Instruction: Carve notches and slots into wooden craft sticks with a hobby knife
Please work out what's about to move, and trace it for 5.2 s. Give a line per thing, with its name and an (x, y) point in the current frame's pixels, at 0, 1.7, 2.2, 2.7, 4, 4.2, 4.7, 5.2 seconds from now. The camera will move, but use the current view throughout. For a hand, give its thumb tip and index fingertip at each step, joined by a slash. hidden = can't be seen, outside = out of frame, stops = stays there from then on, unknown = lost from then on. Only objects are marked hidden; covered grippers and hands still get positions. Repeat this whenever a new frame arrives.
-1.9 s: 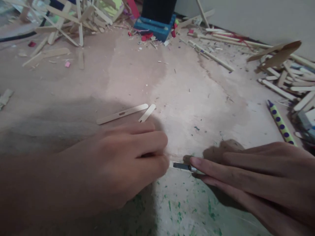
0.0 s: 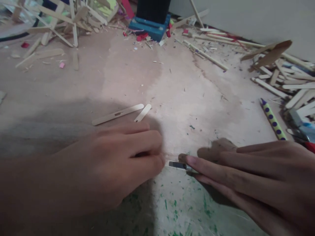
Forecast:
hobby knife: (184, 167) (185, 167) (187, 167) (191, 169) (192, 170) (191, 169) (188, 169) (192, 168)
wooden craft stick: (167, 163) (169, 165) (169, 164) hidden (172, 166) (172, 165) (171, 165) (175, 165)
left hand: (157, 160)/(152, 172) (156, 160)/(161, 168) (150, 157)/(162, 165) unknown
right hand: (213, 182)/(187, 164) (212, 174)/(190, 161) (212, 175)/(189, 163) (226, 180)/(196, 167) (223, 181)/(189, 170) (226, 181)/(192, 173) (224, 183)/(189, 171) (227, 182)/(190, 170)

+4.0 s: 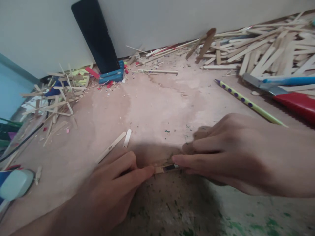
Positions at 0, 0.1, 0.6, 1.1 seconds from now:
left hand: (142, 171)/(156, 173) (143, 171)/(156, 172) (143, 169)/(156, 172) (153, 203)/(159, 194)

